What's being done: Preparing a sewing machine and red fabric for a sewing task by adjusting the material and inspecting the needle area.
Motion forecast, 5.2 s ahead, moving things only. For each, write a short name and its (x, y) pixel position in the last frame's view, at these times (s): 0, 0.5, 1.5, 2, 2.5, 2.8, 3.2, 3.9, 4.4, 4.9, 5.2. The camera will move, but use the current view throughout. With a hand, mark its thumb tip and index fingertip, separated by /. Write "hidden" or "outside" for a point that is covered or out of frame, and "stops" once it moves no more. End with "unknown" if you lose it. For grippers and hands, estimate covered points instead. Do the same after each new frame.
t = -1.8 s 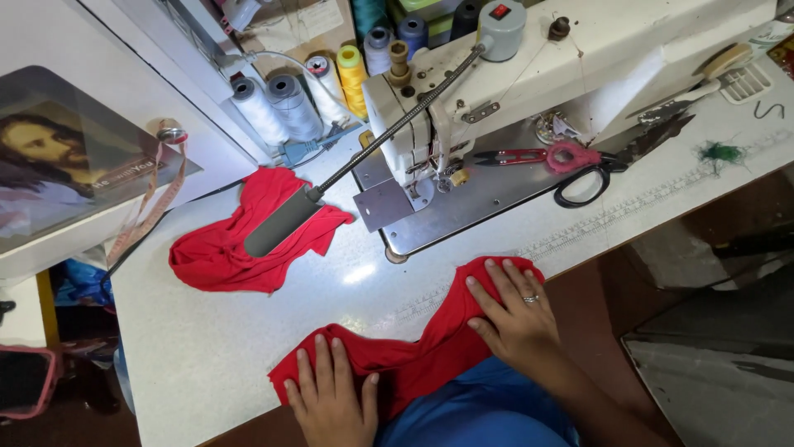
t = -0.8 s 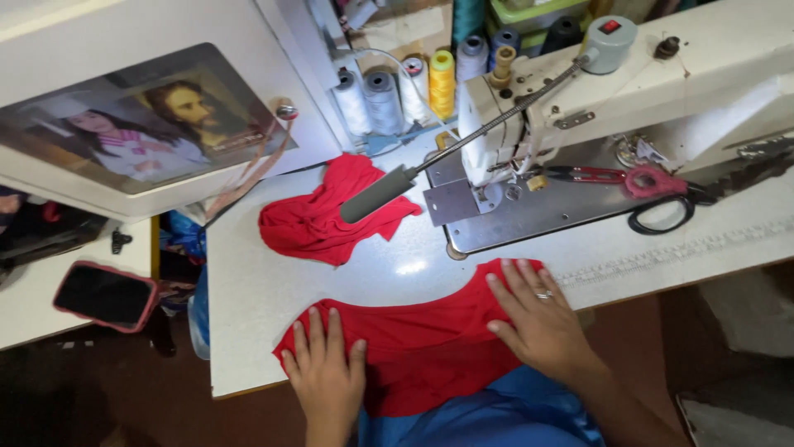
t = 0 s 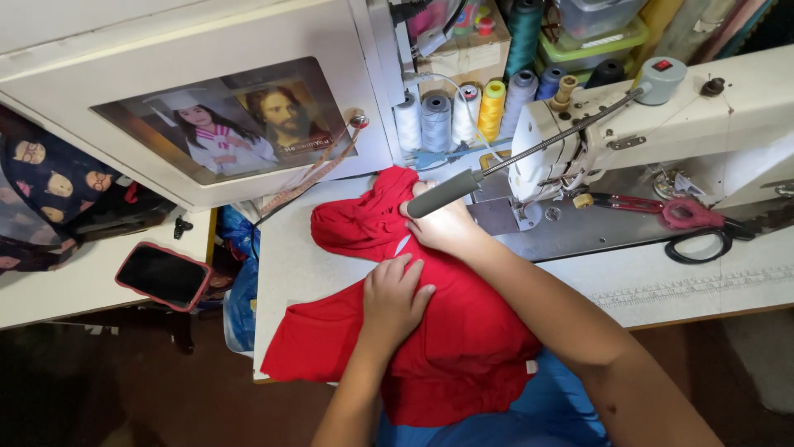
red shirt body: (440, 333) (431, 324) (430, 335) (430, 335) (430, 335) (438, 339) (433, 341) (441, 332) (439, 341) (436, 353) (442, 338)
red fabric sleeve: (391, 205) (389, 214) (576, 259) (592, 269) (749, 396) (564, 325) (518, 285) (445, 249) (587, 322) (502, 341) (499, 326)
red fabric sleeve: (347, 227) (351, 219) (319, 255) (313, 220) stops
left hand: (430, 288)/(419, 262) (396, 295)/(385, 295) (270, 262)/(233, 230) (400, 272)/(399, 272) (331, 219)/(318, 208) (444, 267)/(439, 247) (441, 264)/(427, 235) (432, 232)/(441, 224) (446, 257)/(446, 256) (436, 224)/(444, 237) (433, 227)/(435, 224)
right hand: (403, 215)/(405, 204) (405, 176)/(402, 175) (736, 292)/(740, 268) (748, 359)/(770, 278) (765, 390)/(763, 355) (549, 301)/(557, 313) (471, 225)/(475, 241) (455, 266)/(458, 244) (603, 377)/(580, 370) (468, 271)/(461, 259) (478, 256)/(479, 246)

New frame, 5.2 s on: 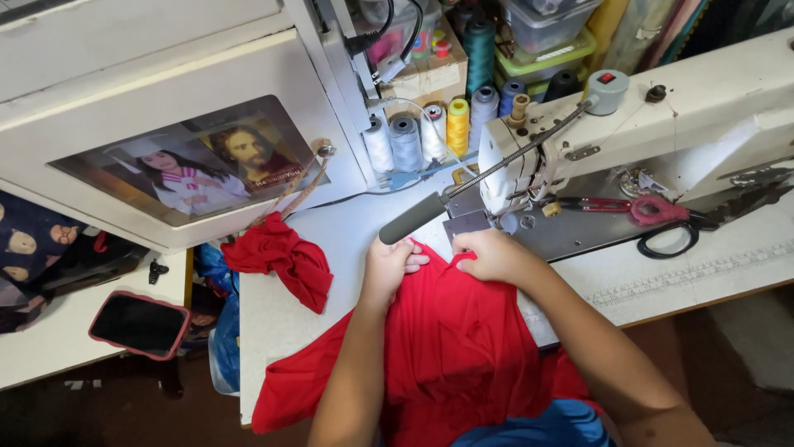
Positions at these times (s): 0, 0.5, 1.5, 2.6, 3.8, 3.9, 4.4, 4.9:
left hand: (409, 243)/(411, 240) (442, 276)/(434, 258) (437, 265)/(423, 251) (430, 268)/(427, 252) (425, 266)/(430, 257) (427, 266)/(431, 257) (446, 271)/(435, 261) (441, 269)/(445, 268)
right hand: (457, 267)/(458, 256) (451, 253)/(452, 255) (443, 273)/(440, 267) (443, 259)/(444, 256) (444, 259)/(441, 245) stops

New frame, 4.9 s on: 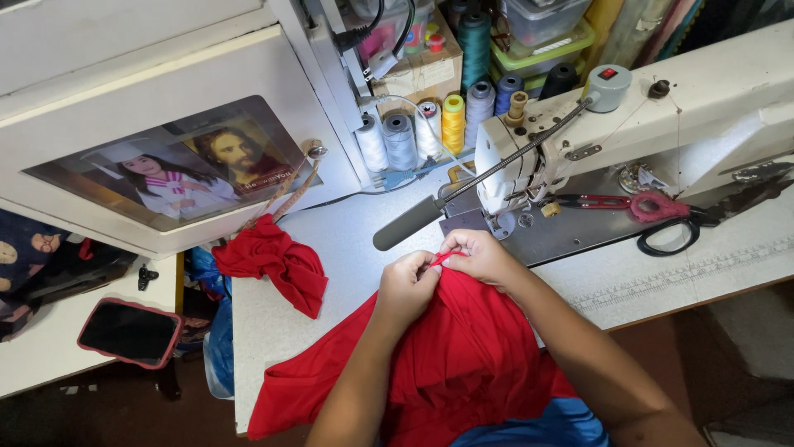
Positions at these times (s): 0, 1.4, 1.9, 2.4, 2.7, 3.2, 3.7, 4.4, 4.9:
red shirt body: (434, 358) outside outside outside outside (486, 414) (493, 418) (480, 428) (514, 427)
red fabric sleeve: (490, 344) outside outside outside outside (524, 443) (529, 428) outside (542, 424)
left hand: (437, 271)/(442, 269) (396, 392)/(401, 393) unknown
right hand: (442, 258)/(437, 249) outside outside outside (520, 439)/(510, 419) (484, 360)/(478, 342) (533, 351)/(533, 345) (471, 409)/(466, 380) (586, 378)/(596, 380)

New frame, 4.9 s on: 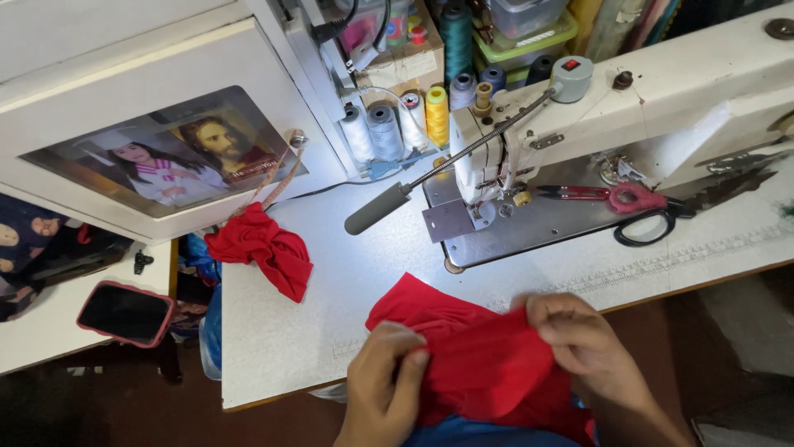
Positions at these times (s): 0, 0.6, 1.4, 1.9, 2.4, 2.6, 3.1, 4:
red shirt body: (471, 372) (478, 371) (496, 372) (496, 371) (497, 370) (497, 369) (495, 365) (498, 352)
red fabric sleeve: (496, 370) (498, 370) (512, 370) (512, 369) (513, 368) (513, 367) (511, 362) (516, 350)
left hand: (418, 348)/(425, 347) (458, 299)/(464, 302) (482, 310)/(489, 307) (486, 308)/(492, 306) (490, 308)/(483, 289) (485, 306)/(481, 289) (487, 304)/(477, 289) (473, 304)/(481, 305)
right hand: (542, 334)/(554, 338) (475, 304)/(467, 283) (496, 307)/(496, 311) (499, 304)/(496, 307) (501, 305)/(497, 306) (497, 303)/(495, 305) (495, 299)/(488, 299) (608, 169)/(607, 173)

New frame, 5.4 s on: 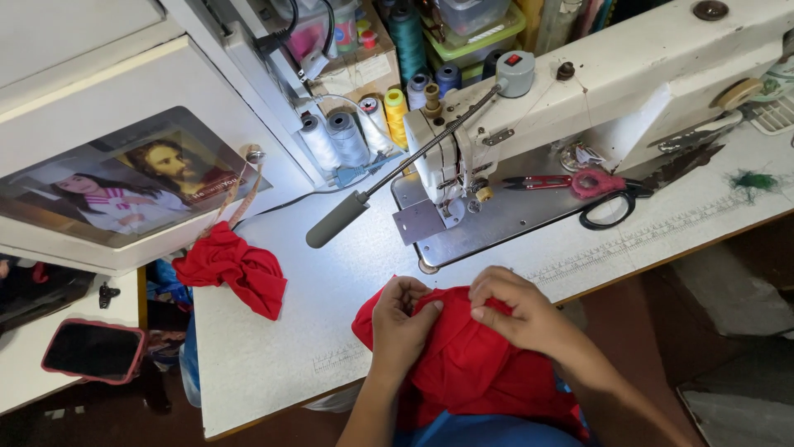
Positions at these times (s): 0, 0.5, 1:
right hand: (472, 310)/(478, 314) (462, 313)/(475, 314) (484, 323)/(493, 319)

